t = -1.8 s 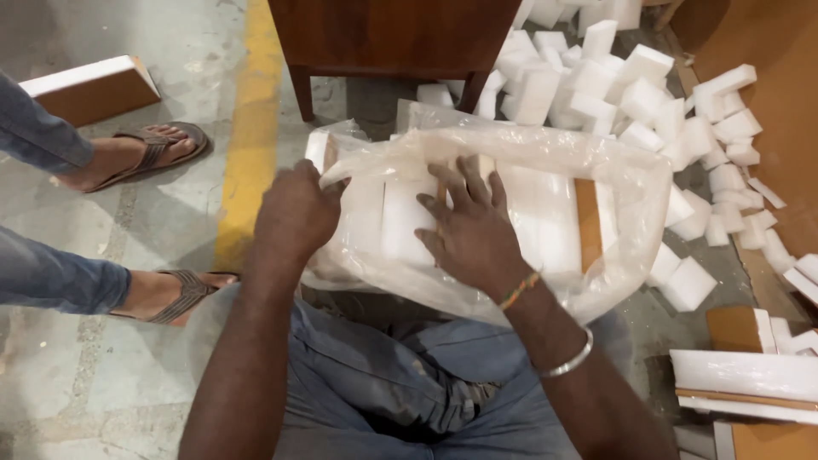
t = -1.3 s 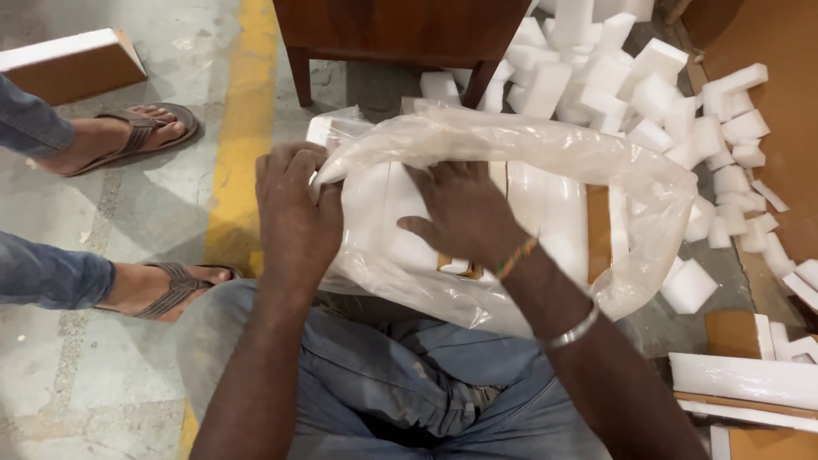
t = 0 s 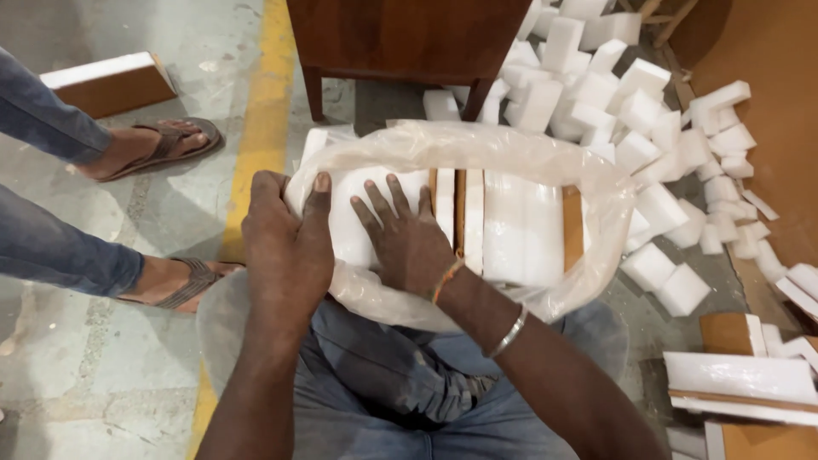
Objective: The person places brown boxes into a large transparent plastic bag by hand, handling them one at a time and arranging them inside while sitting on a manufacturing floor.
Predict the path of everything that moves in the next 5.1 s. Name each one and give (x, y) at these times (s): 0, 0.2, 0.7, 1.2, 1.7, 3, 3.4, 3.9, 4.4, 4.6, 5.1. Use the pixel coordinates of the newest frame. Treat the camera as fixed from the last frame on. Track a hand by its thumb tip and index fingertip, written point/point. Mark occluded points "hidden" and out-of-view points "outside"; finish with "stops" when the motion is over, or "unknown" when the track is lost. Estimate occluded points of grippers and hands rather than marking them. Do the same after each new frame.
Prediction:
large transparent plastic bag: (460, 224) (455, 226) (449, 227) (422, 243) (443, 256) (474, 248) (469, 251) (470, 245) (482, 238) (493, 235) (489, 232)
brown foam-lined cardboard box: (744, 386) (744, 386) (744, 386) (744, 386) (760, 405) (620, 390) (618, 410) (614, 414) (562, 350) (522, 301) (460, 266)
left hand: (320, 182)/(297, 196) (325, 195)/(294, 210) (317, 209)/(283, 225) (300, 213)/(277, 225) (403, 228)/(378, 208) (320, 204)/(302, 193) (333, 199)/(301, 209) (334, 202)/(308, 211) (346, 204)/(323, 210) (347, 206)/(320, 210) (337, 212)/(308, 202)
right hand: (365, 276)/(356, 199) (361, 269)/(357, 195) (304, 266)/(318, 201) (411, 377)/(413, 320) (706, 415)/(741, 425) (608, 411)/(613, 400) (627, 398)/(611, 392) (607, 420)/(611, 387) unknown

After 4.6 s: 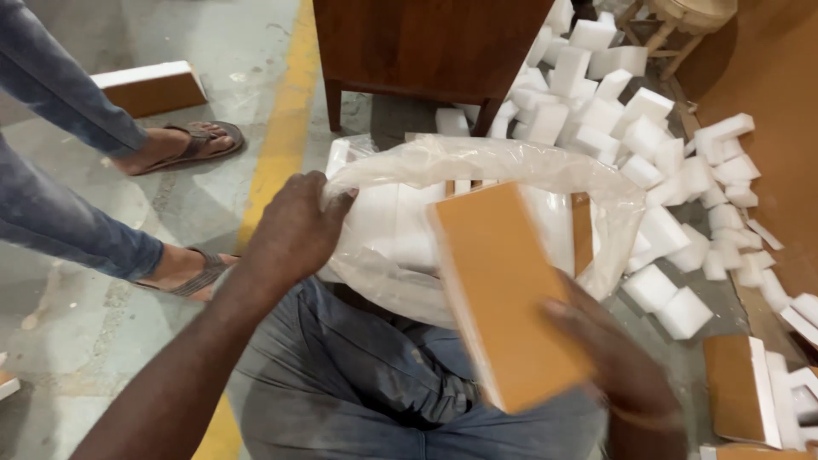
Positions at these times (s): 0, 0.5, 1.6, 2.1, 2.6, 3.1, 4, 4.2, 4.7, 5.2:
large transparent plastic bag: (483, 230) (476, 221) (468, 229) (460, 219) (464, 237) (462, 230) (460, 224) (459, 225) (460, 229) (471, 220)
brown foam-lined cardboard box: (509, 294) (448, 250) (389, 193) (360, 186) (356, 193) (354, 191) (340, 190) (337, 191) (335, 195) (347, 181)
left hand: (350, 195)/(325, 200) (339, 196)/(314, 186) (374, 226)/(356, 218) (332, 212)/(329, 208) (293, 207)/(338, 205) (290, 214)/(328, 199) (284, 226)/(313, 187) (280, 226)/(312, 188) (291, 228)/(313, 190) (321, 226)/(317, 194)
right hand: (564, 309)/(541, 277) (476, 235)/(474, 246) (423, 201)/(423, 193) (386, 190)/(391, 196) (365, 211)/(398, 194) (365, 215)/(383, 191) (366, 215)/(401, 176) (374, 216)/(401, 177) (352, 264)/(399, 184) (355, 250)/(396, 192)

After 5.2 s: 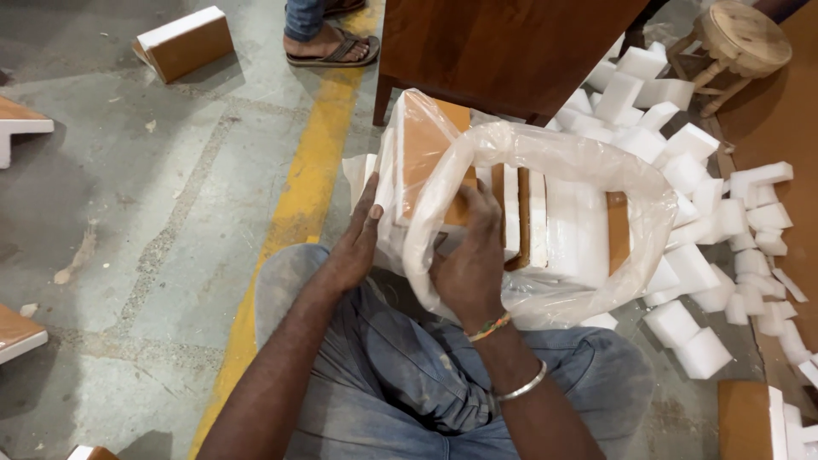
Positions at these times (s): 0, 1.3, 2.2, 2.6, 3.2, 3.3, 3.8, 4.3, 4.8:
large transparent plastic bag: (527, 224) (549, 230) (530, 239) (537, 242) (536, 234) (531, 237) (534, 248) (531, 228) (522, 226)
brown foam-lined cardboard box: (429, 169) (489, 170) (502, 254) (509, 255) (505, 232) (502, 238) (490, 261) (449, 192) (421, 172)
left hand: (377, 210)/(374, 178) (459, 213)/(448, 160) (418, 208)/(405, 194) (427, 224)/(411, 199) (432, 181)/(414, 177) (431, 177)/(412, 174) (443, 167)/(418, 168) (460, 179)/(444, 175) (334, 161)/(342, 155)
right hand: (415, 238)/(469, 186) (472, 229)/(534, 174) (531, 298)/(575, 230) (555, 285)/(584, 255) (519, 254)/(555, 225) (522, 261)/(552, 227) (516, 287)/(526, 247) (470, 187)/(477, 176) (444, 182)/(456, 167)

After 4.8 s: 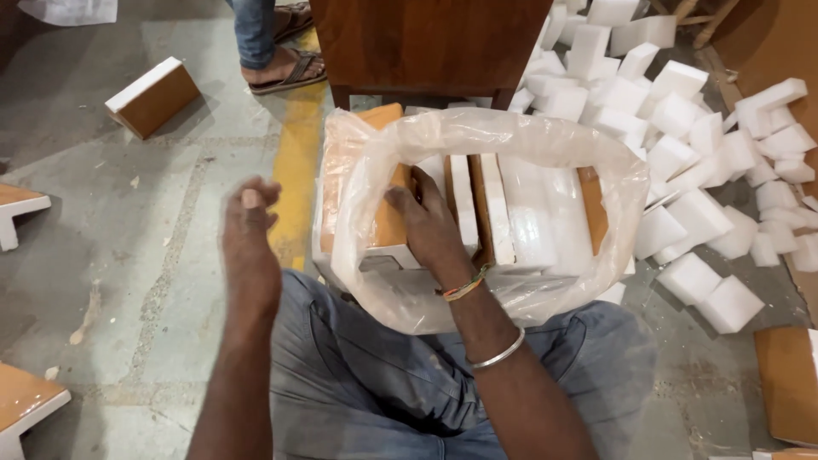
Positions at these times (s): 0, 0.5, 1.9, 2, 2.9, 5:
large transparent plastic bag: (483, 220) (481, 215) (476, 205) (480, 205) (459, 236) (496, 233)
brown foam-lined cardboard box: (368, 185) (364, 183) (386, 204) (386, 203) (364, 210) (405, 211)
left hand: (264, 196)/(280, 186) (333, 232)/(352, 221) (401, 141)/(374, 135) (395, 140)/(369, 133) (390, 256)/(340, 160) (402, 226)/(355, 194)
right hand: (390, 192)/(406, 171) (397, 183)/(396, 168) (370, 231)/(420, 174) (366, 233)/(422, 174) (490, 363)/(501, 330) outside

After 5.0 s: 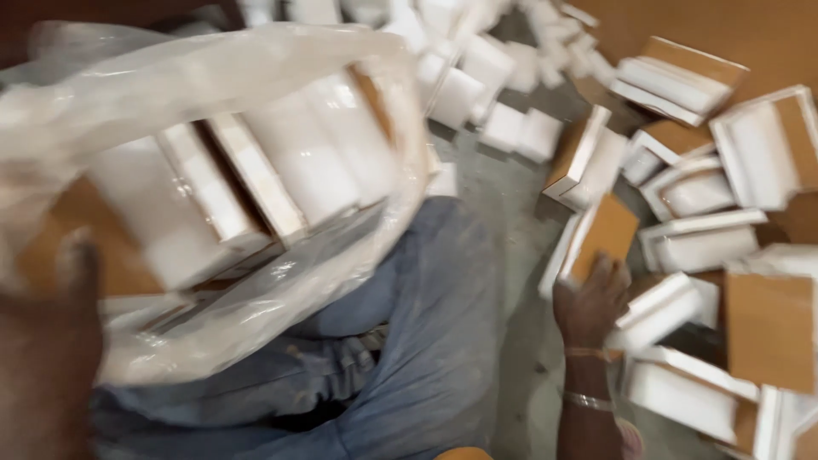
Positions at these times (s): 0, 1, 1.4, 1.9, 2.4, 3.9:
large transparent plastic bag: (217, 204) (232, 201) (218, 181) (199, 177) (212, 172) (176, 191)
brown foam-lined cardboard box: (70, 236) (21, 276) outside outside (3, 226) outside
brown foam-lined cardboard box: (592, 245) (521, 216) (65, 266) (29, 203) (48, 200) (75, 235)
left hand: (87, 254)/outside (82, 180)/outside (44, 90)/outside (0, 51)/outside outside (178, 195)/(180, 144)
right hand: (556, 285)/(600, 257) (539, 248)/(553, 191) (158, 234)/(238, 132) (47, 185)/(172, 85) (125, 182)/(161, 89) (247, 257)/(229, 185)

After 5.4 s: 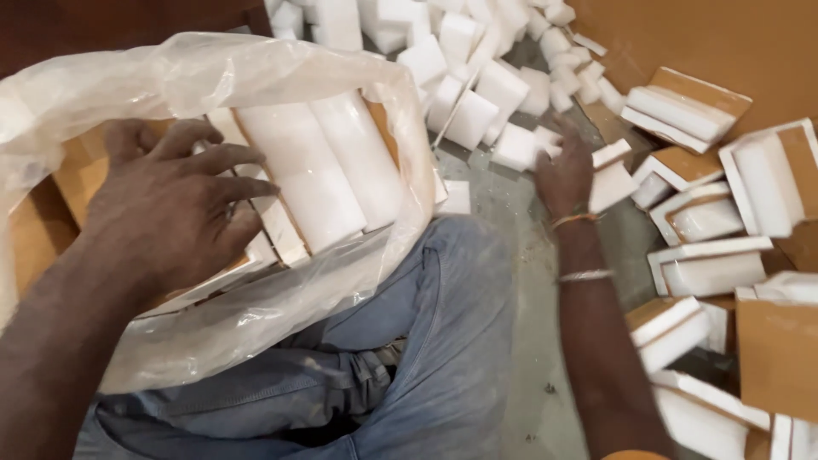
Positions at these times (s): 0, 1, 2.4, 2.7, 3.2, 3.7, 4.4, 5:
brown foam-lined cardboard box: (603, 176) (512, 191) (230, 145) (244, 145) (261, 147) (306, 122) (275, 152) (281, 147)
brown foam-lined cardboard box: (674, 332) (674, 332) (674, 332) (674, 332) (674, 332) (682, 330) (530, 286) (558, 259)
left hand: (252, 214)/(259, 193) (232, 195)/(233, 134) (279, 207)/(240, 109) (289, 234)/(250, 128) (282, 218)/(245, 127) (273, 207)/(244, 110) (284, 218)/(255, 128) (291, 217)/(259, 123)
right hand: (542, 159)/(557, 123) (530, 248)/(527, 215) (307, 212)/(336, 125) (355, 175)/(349, 130) (450, 151)/(456, 125) (613, 278)/(675, 288) (544, 307)/(538, 303) (539, 284)/(584, 272)

